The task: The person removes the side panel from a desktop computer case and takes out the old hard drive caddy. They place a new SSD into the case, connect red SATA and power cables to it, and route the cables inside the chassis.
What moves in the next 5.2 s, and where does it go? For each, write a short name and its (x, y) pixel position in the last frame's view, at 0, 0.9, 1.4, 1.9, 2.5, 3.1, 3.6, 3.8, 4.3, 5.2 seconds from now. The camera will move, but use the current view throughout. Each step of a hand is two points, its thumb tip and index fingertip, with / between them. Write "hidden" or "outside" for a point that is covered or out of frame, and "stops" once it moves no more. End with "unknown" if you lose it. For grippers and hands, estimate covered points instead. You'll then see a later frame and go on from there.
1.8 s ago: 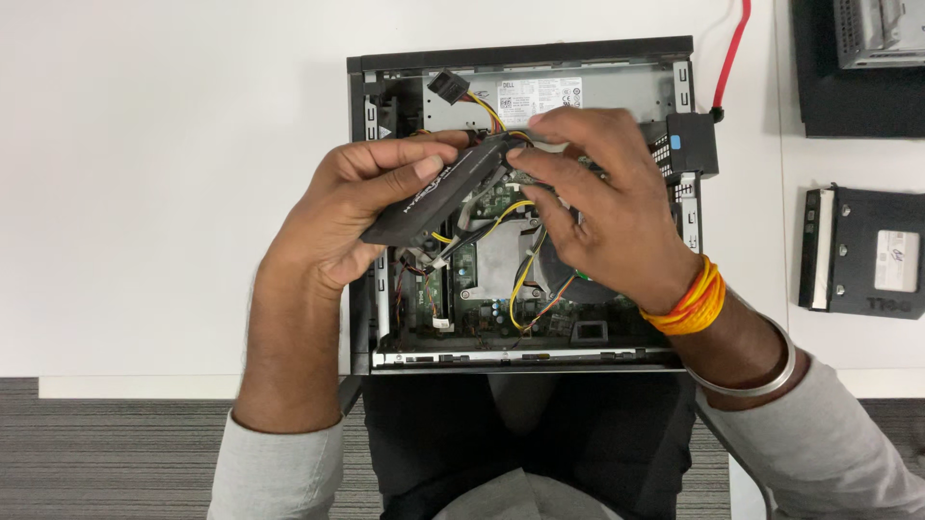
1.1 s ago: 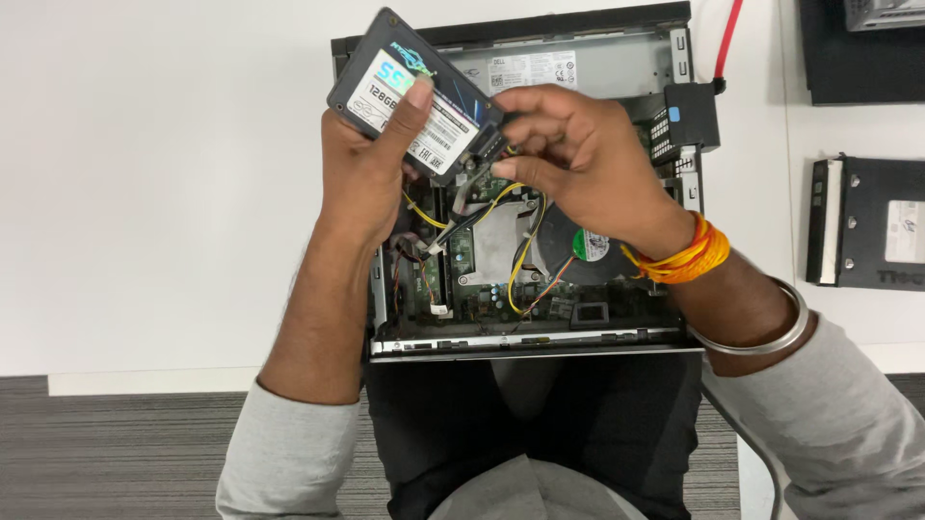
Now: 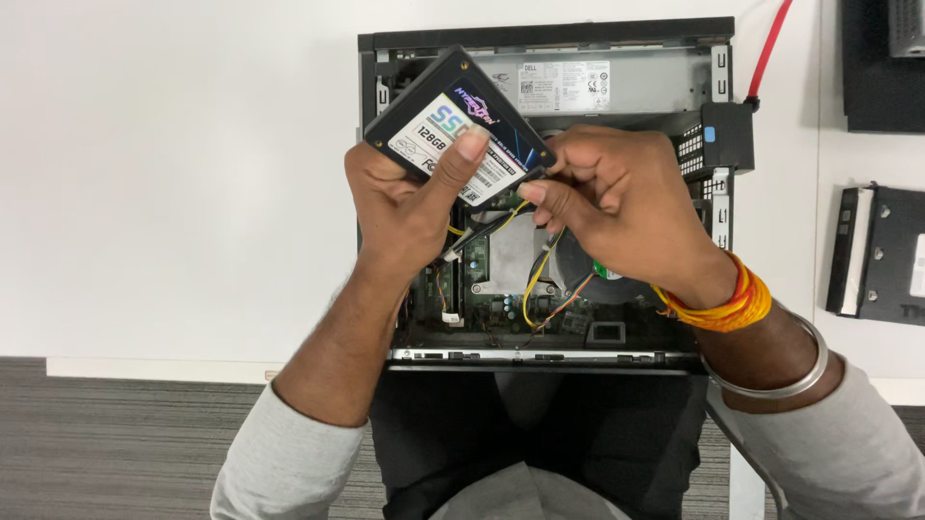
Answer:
black 128GB SSD: (460, 130) (494, 145) (493, 164) (361, 136) (430, 145) (434, 131) (462, 139) (471, 149) (417, 126) (562, 235)
multicolored SATA power cable with black connectors: (549, 173) (580, 176) (568, 142) (566, 166) (597, 157) (601, 142) (564, 124) (543, 128) (599, 134) (552, 140)
left hand: (478, 139)/(483, 140) (554, 176)/(545, 164) (553, 148)/(529, 128) (402, 153)/(373, 127) (456, 150)/(456, 131) (452, 132)/(461, 115) (504, 157)/(501, 140) (515, 176)/(510, 156) (454, 143)/(450, 126) (566, 256)/(564, 223)
right hand: (527, 190)/(540, 197) (550, 204)/(551, 200) (564, 209)/(568, 202) (586, 208)/(566, 193) (617, 210)/(623, 196) (631, 172)/(618, 165) (537, 238)/(558, 172) (518, 214)/(535, 180) (629, 171)/(630, 136) (630, 174)/(623, 158)

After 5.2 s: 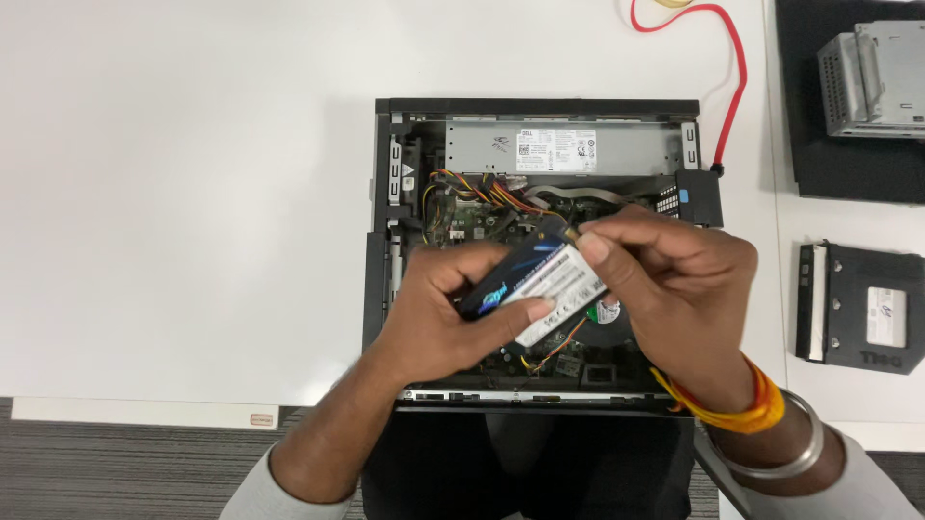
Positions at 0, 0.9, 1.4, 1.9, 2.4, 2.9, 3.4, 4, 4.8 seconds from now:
black 128GB SSD: (538, 285) (499, 259) (509, 264) (511, 273) (505, 268) (507, 273) (532, 317) (860, 242) (740, 276)
multicolored SATA power cable with black connectors: (528, 207) (496, 193) (502, 196) (504, 200) (497, 199) (497, 204) (524, 220) stops
left hand: (541, 302)/(539, 274) (510, 273)/(507, 282) (519, 273)/(513, 277) (518, 279)/(515, 279) (514, 277)/(508, 278) (515, 281)/(509, 277) (444, 281)/(504, 245) (442, 247)/(485, 249) (432, 221)/(447, 234)
right hand: (591, 236)/(585, 223) (553, 309)/(569, 205) (574, 243)/(567, 217) (558, 217)/(559, 220) (575, 222)/(561, 222) (579, 222)/(569, 214) (594, 346)/(595, 339) (896, 276)/(899, 272) (785, 307)/(774, 276)

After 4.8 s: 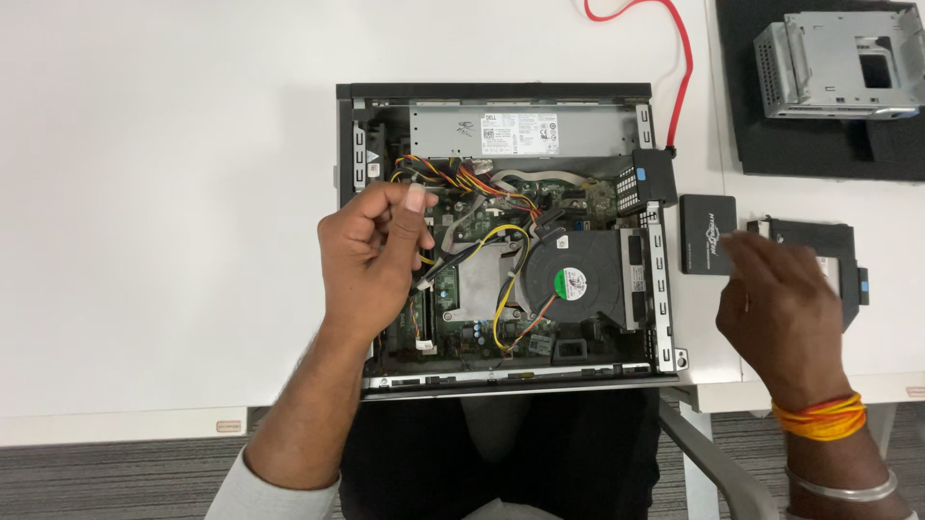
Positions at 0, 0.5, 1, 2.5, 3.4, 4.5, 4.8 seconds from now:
multicolored SATA power cable with black connectors: (503, 194) (501, 193) (494, 199) (409, 146) (416, 158) (408, 156) (403, 153)
left hand: (418, 194)/(432, 208) (407, 200)/(420, 214) (501, 254)/(494, 182) (454, 146)/(432, 91) (456, 158)/(437, 111) (451, 154)/(433, 110) (449, 150)/(430, 106)
right hand: (735, 263)/(724, 236) (527, 202)/(534, 189) (515, 201)/(505, 186) (553, 192)/(527, 182) (528, 183)/(516, 180) (540, 180)/(529, 178) (524, 181)/(520, 173)

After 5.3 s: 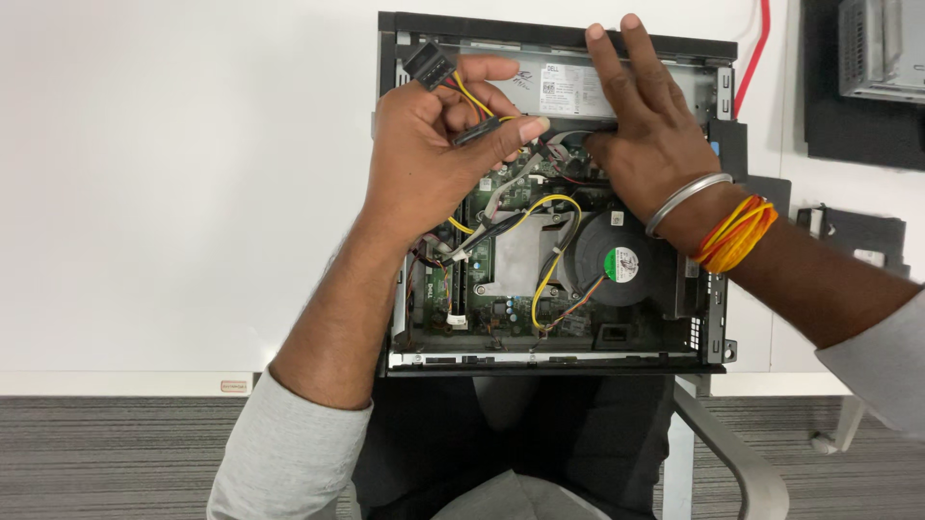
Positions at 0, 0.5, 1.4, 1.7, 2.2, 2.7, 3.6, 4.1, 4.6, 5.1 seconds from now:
multicolored SATA power cable with black connectors: (484, 124) (479, 144) (483, 146) (484, 151) (479, 151) (475, 165) (513, 164) (586, 197) (583, 204) (595, 169)
left hand: (535, 128)/(516, 73) (527, 150)/(508, 97) (525, 151)/(508, 99) (527, 154)/(512, 104) (522, 154)/(506, 113) (520, 170)/(502, 123) (545, 189)/(512, 213) (563, 234)/(555, 226) (574, 221)/(568, 214) (600, 184)/(584, 195)
right hand: (587, 150)/(593, 145) (583, 175)/(563, 169) (603, 163)/(581, 181) (609, 170)/(575, 179) (581, 167)/(571, 126) (569, 174)/(595, 180) (587, 191)/(565, 188) (608, 201)/(583, 218) (622, 195)/(611, 208) (625, 164)/(605, 169)

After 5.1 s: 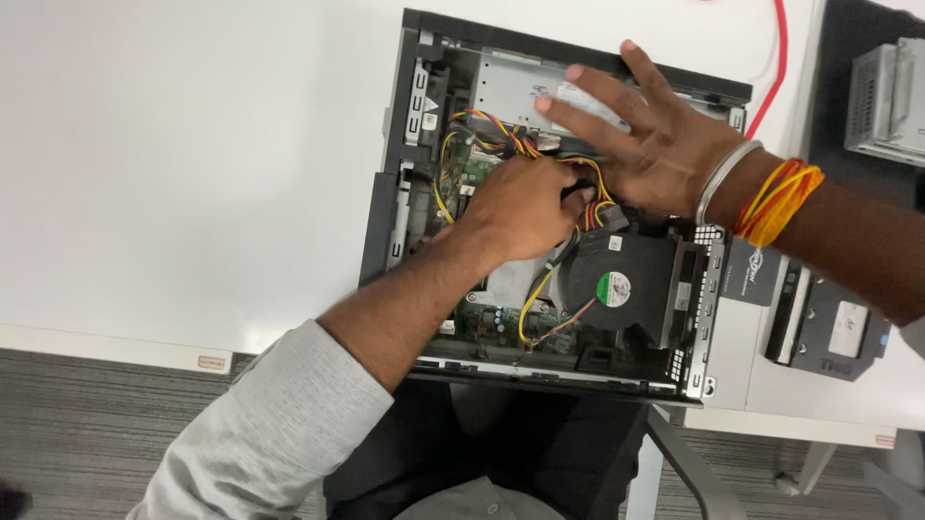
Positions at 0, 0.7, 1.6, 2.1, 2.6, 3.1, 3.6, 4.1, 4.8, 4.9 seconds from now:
multicolored SATA power cable with black connectors: (590, 176) (638, 214) (614, 167) (622, 161) (636, 153) (599, 184) (599, 184) (599, 184) (599, 184) (585, 198)
black sleeved cable with green connector: hidden hidden hidden hidden hidden (619, 221) (559, 243) (563, 246) (555, 259) (556, 259)
left hand: (592, 191)/(575, 201) (654, 239)/(632, 210) (628, 189)/(604, 183) (637, 188)/(607, 178) (641, 187)/(606, 171) (565, 170)/(567, 173) (494, 291)/(486, 247) (492, 254)/(499, 234) (522, 264)/(523, 238) (522, 262)/(515, 252)
right hand: (620, 174)/(599, 177) (676, 222)/(672, 206) (648, 173)/(646, 179) (644, 169)/(637, 169) (660, 179)/(659, 160) (672, 202)/(677, 183) (627, 205)/(640, 166) (639, 217)/(644, 177) (613, 274)/(607, 210) (623, 264)/(619, 209)

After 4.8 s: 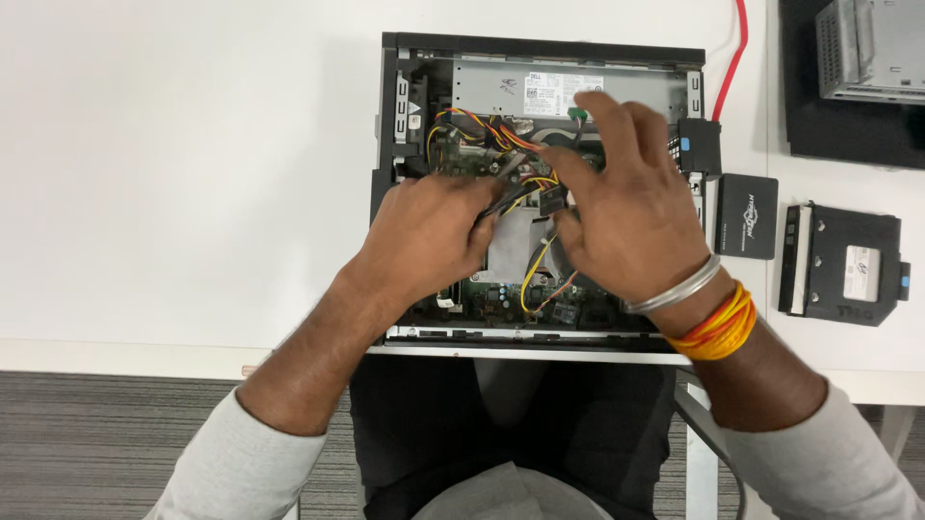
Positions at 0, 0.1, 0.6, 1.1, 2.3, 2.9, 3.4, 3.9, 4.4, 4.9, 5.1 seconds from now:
multicolored SATA power cable with black connectors: (541, 156) (545, 162) (585, 131) (578, 112) stops
black sleeved cable with green connector: (506, 198) (504, 195) (365, 141) (495, 321) (392, 128) (333, 95) (372, 96) (369, 75) (372, 74) (381, 76) (380, 76)
left hand: (491, 218)/(491, 196) (489, 213)/(484, 208) (410, 213)/(416, 211) (464, 314)/(456, 303) (420, 197)/(418, 187) (389, 153)/(383, 138) (412, 154)/(406, 136) (399, 140)/(392, 121) (407, 139)/(400, 121) stops
right hand: (566, 214)/(547, 157) (575, 206)/(561, 157) (594, 111)/(581, 117) (472, 348)/(475, 300) (451, 246)/(447, 210) (449, 257)/(447, 255) (455, 267)/(459, 258) (439, 254)/(435, 243) (444, 256)/(436, 239) (440, 252)/(434, 237) (451, 250)/(446, 238)

